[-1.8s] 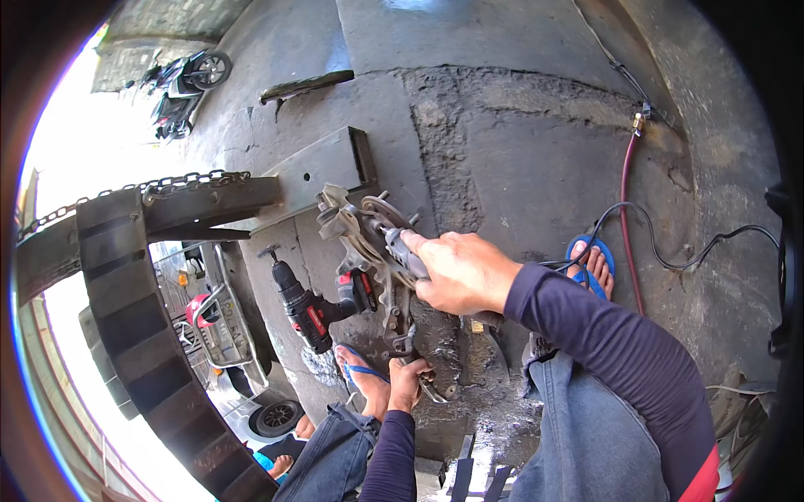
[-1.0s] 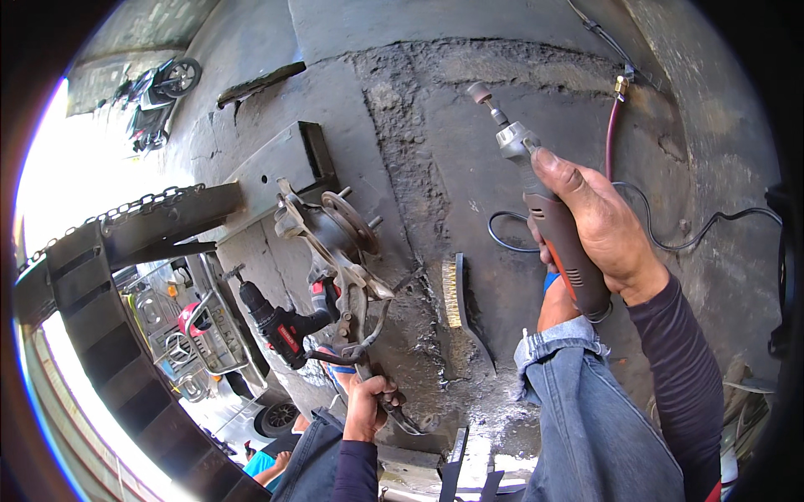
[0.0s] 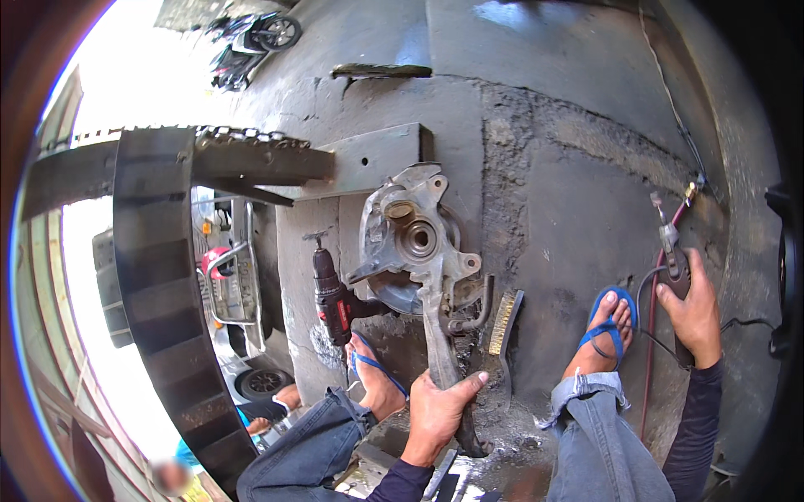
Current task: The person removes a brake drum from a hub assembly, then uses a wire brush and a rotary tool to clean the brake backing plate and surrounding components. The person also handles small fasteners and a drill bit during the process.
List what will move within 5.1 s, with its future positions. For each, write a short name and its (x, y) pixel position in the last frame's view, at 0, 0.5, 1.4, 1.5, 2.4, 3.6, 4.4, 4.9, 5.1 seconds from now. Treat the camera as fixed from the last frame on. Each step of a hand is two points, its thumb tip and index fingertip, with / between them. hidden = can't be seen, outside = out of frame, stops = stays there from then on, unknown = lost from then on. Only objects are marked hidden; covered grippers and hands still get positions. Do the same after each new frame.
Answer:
metal steering knuckle with hub and backing plate: (421, 251) (414, 254) (464, 232) (465, 232) (528, 229) (451, 251) (489, 244) (546, 249) (549, 249)
gray and orange corded rotary tool: (677, 276) (673, 257) hidden hidden hidden (687, 260) stops
left hand: (483, 377)/(472, 369) (491, 363)/(496, 362) (529, 371)/(507, 355) (530, 373)/(510, 356) (543, 390)/(519, 366) (496, 381)/(488, 363) (507, 382)/(486, 363) (534, 397)/(507, 366) (538, 397)/(511, 365)
right hand: (664, 290)/(687, 252) (674, 269)/(690, 234) (485, 227)/(470, 193) (417, 222)/(422, 190) (586, 244)/(595, 226) (456, 202)/(459, 190) (533, 253)/(544, 240) (619, 270)/(622, 256) (622, 274)/(624, 260)

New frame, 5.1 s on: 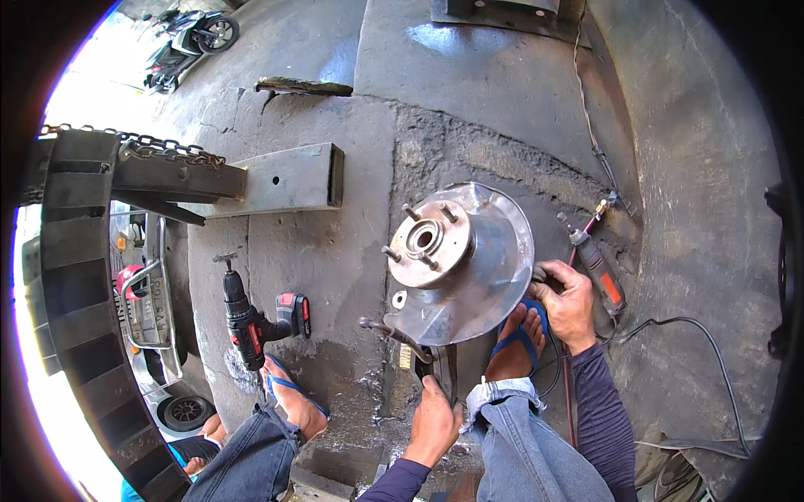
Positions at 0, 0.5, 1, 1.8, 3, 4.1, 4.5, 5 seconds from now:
metal steering knuckle with hub and backing plate: (456, 266) (443, 267) (421, 270) (426, 273) (431, 267) (374, 275) (338, 285) (331, 304)
left hand: (458, 406)/(426, 378) (454, 403)/(425, 376) (441, 400)/(415, 373) (455, 396)/(431, 376) (465, 406)/(436, 380) (454, 398)/(439, 379) (461, 393)/(448, 373) (461, 392)/(443, 377)
right hand: (530, 286)/(531, 273) (525, 292)/(528, 277) (494, 305)/(497, 283) (523, 306)/(521, 287) (527, 295)/(530, 278) (426, 294)/(426, 267) (394, 304)/(385, 281) (382, 307)/(378, 290)

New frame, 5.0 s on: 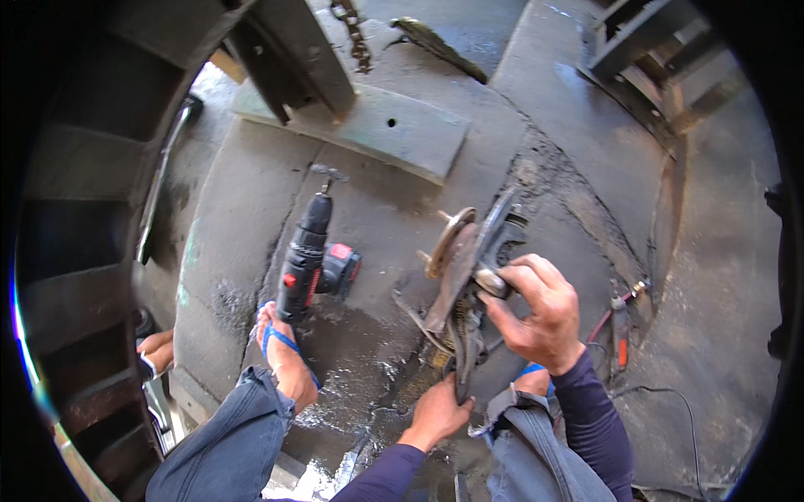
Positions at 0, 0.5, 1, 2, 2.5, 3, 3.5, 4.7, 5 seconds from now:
metal steering knuckle with hub and backing plate: (467, 276) (470, 203) stops
gray and orange corded rotary tool: (619, 339) (616, 311) (657, 293) hidden hidden hidden hidden outside outside
left hand: (471, 399)/(453, 380) (458, 380)/(430, 354) (179, 471)/(139, 382) unknown
right hand: (489, 297)/(502, 279) (605, 332)/(627, 319) (635, 322)/(660, 288) outside outside outside unknown

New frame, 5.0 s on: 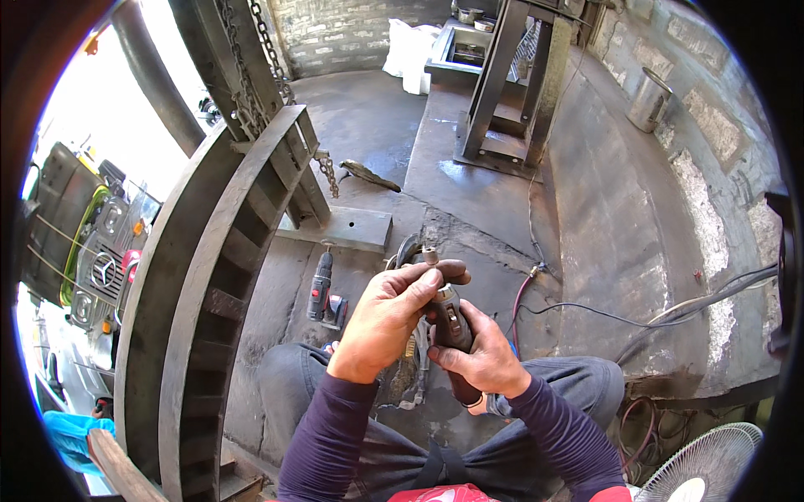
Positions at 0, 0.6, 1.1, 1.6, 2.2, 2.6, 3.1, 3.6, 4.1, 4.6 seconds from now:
gray and orange corded rotary tool: (455, 341) (436, 325) (435, 318) (461, 339) (445, 310) (457, 304) (506, 304) (524, 310) (518, 316) (534, 358)
left hand: (436, 276)/(454, 270) (420, 273)/(438, 275) (414, 263)/(423, 268) (427, 283)/(446, 285) (430, 265)/(439, 267) (450, 264)/(463, 257) (509, 262)/(508, 224) (537, 270)/(530, 226) (520, 274)/(529, 270) (547, 355)/(545, 349)
right hand: (428, 354)/(435, 317) (425, 353)/(431, 308) (426, 346)/(437, 309) (457, 373)/(436, 343) (432, 345)/(453, 301) (443, 334)/(463, 291) (484, 328)/(507, 302) (497, 333)/(519, 307) (498, 343)/(515, 299) (557, 350)/(553, 335)

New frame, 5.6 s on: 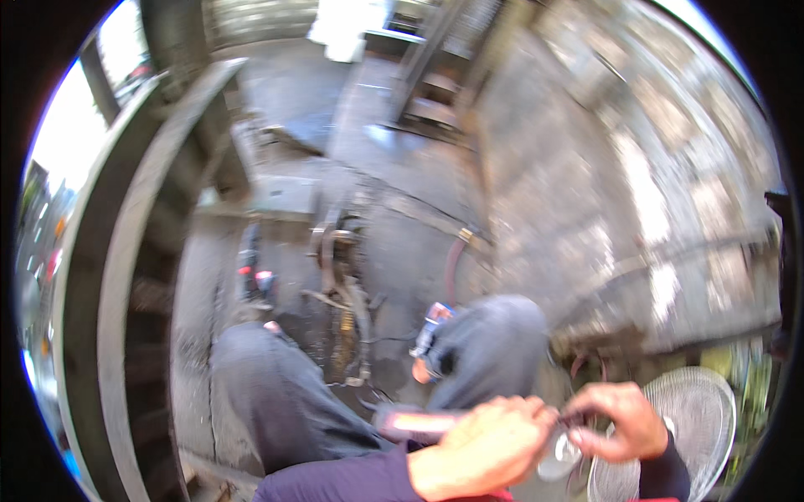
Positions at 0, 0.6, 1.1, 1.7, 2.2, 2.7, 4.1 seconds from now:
gray and orange corded rotary tool: (430, 425) (454, 418) (441, 413) (445, 412) (449, 413) (440, 409) (435, 412)
left hand: (538, 444)/(540, 419) (535, 426)/(544, 407) (533, 419)/(541, 400) (536, 411)/(542, 394) (539, 411)/(547, 390) (539, 404)/(545, 390) (529, 414)/(530, 387)
right hand: (568, 434)/(571, 418) (553, 422)/(554, 415) (552, 416)/(556, 408) (556, 411)/(560, 400) (559, 406)/(561, 394) (558, 405)/(557, 387) (551, 410)/(552, 399)

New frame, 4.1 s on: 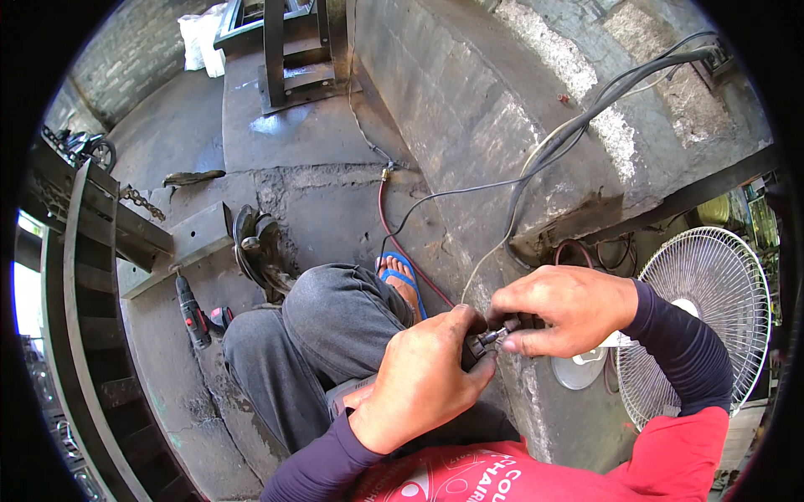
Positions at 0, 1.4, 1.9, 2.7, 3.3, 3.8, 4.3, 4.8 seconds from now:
gray and orange corded rotary tool: (364, 394) (369, 397) (362, 399) (355, 398) (359, 399) (355, 394) (346, 392) (340, 392)
left hand: (487, 356)/(474, 324) (490, 409)/(483, 390) (489, 424)/(483, 400) (488, 418)/(479, 397) (490, 414)/(491, 389) (483, 422)/(484, 395) (483, 421)/(480, 399) (477, 417)/(475, 394)
right hand: (507, 348)/(509, 329) (519, 407)/(524, 384) (521, 419)/(529, 399) (531, 406)/(526, 393) (512, 400)/(533, 403) (528, 404)/(526, 390) (524, 399)/(530, 391) (519, 399)/(518, 386)

